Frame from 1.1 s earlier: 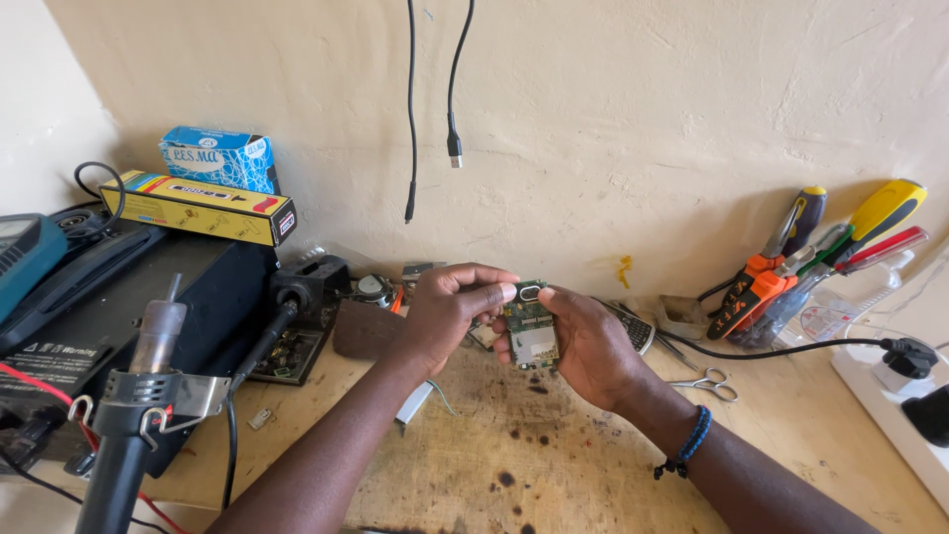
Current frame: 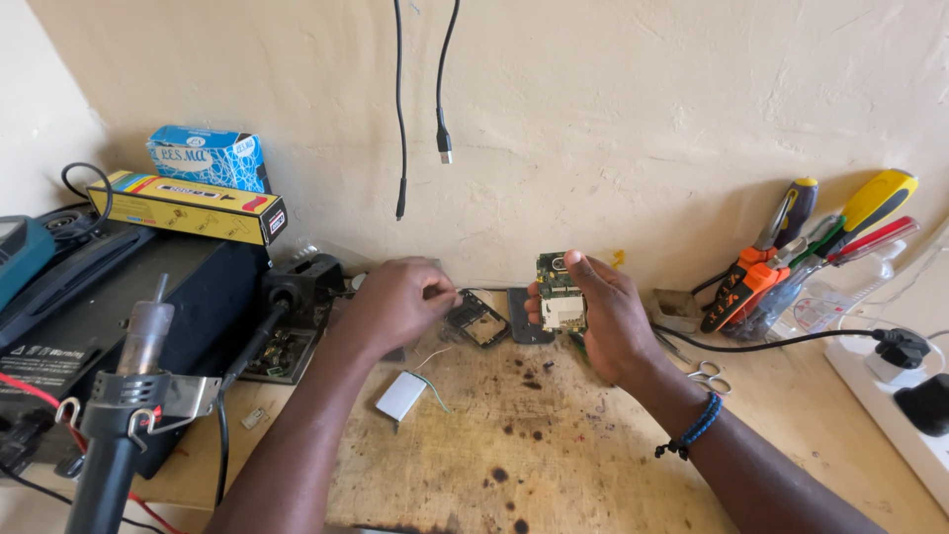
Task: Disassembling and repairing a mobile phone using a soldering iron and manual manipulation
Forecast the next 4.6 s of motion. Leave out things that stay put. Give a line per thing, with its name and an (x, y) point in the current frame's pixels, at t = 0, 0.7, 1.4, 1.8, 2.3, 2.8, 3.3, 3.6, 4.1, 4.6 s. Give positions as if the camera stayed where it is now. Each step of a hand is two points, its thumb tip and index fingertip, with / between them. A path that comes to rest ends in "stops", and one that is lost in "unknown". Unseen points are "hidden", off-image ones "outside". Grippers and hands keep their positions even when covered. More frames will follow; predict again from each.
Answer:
green phone circuit board: (560, 292) (564, 294) (563, 298) (565, 296) (555, 296) (549, 311) (550, 306) (555, 304) (552, 292) (540, 298)
black plastic phone frame: (477, 319) (477, 319) (477, 319) (477, 319) (489, 296) (509, 299) (502, 301) (468, 289) (483, 293) (515, 314)
left hand: (453, 297)/(456, 297) (442, 340)/(441, 339) (447, 302)/(430, 316) (444, 311)/(421, 321) (454, 272)/(446, 276) (494, 273)/(499, 274) (491, 301)/(501, 272) (479, 301)/(482, 257) (495, 304)/(488, 261) (521, 322)/(511, 281)
right hand: (568, 253)/(544, 266) (571, 255)/(547, 271) (569, 258)/(550, 281) (571, 255)/(546, 271) (568, 261)/(545, 259) (545, 270)/(527, 278) (563, 263)/(548, 268) (554, 261)/(535, 270) (563, 256)/(539, 259) (550, 272)/(530, 270)

